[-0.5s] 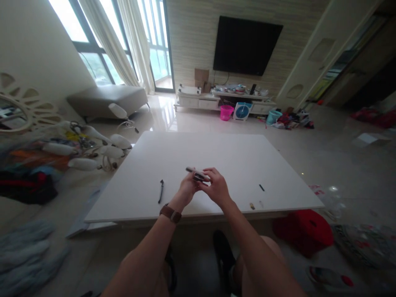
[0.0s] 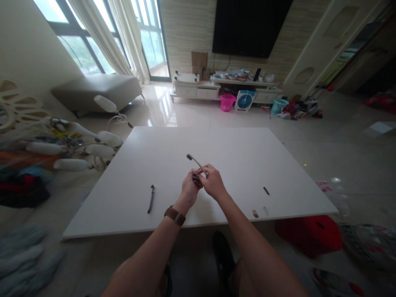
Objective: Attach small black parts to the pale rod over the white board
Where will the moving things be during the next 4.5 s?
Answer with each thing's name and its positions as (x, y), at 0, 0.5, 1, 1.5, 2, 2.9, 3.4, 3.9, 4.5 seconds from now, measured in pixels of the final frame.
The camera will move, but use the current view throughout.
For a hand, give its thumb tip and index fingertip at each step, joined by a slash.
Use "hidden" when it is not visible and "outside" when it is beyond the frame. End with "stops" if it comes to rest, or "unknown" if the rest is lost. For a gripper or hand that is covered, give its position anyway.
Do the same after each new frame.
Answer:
pale toothbrush with dark bristles: (199, 166) (209, 164) (189, 168) (187, 182) (186, 180) (133, 191) (120, 192) (118, 192) (115, 205)
left hand: (194, 169)/(199, 172) (196, 174)/(197, 173) (194, 170)/(196, 171) (195, 172)/(197, 175) (189, 172)/(193, 176) (136, 189)/(139, 193) (122, 192)/(125, 195) (128, 193)/(123, 192) (145, 188)/(142, 189)
right hand: (199, 175)/(196, 174) (204, 172)/(206, 169) (197, 177)/(199, 175) (194, 178)/(192, 176) (199, 175)/(198, 178) (199, 173)/(199, 176) (193, 173)/(193, 176) stops

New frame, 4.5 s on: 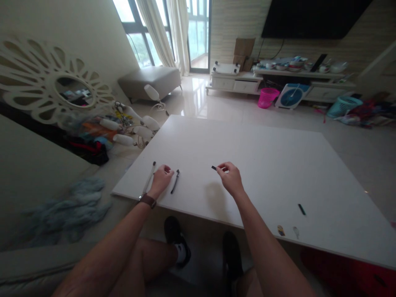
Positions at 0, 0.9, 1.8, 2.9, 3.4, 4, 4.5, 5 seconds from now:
black razor handle: (175, 182) (211, 179) (213, 174) (212, 172) (210, 176) (212, 172) (215, 180) (216, 180)
small black razor cartridge: (215, 168) (222, 163) (229, 164) (224, 166) (221, 165) (225, 163) stops
left hand: (172, 170)/(169, 170) (218, 178)/(210, 172) (213, 161)/(218, 164) (216, 163)/(216, 171) (223, 169)/(220, 169) (214, 162)/(219, 169) (220, 164)/(223, 173) (221, 166)/(223, 174)
right hand: (218, 167)/(218, 170) (225, 162)/(224, 163) (231, 163)/(228, 160) (224, 167)/(223, 166) (223, 166)/(223, 160) (227, 164)/(227, 163) (224, 164)/(227, 163) (223, 168)/(226, 165)

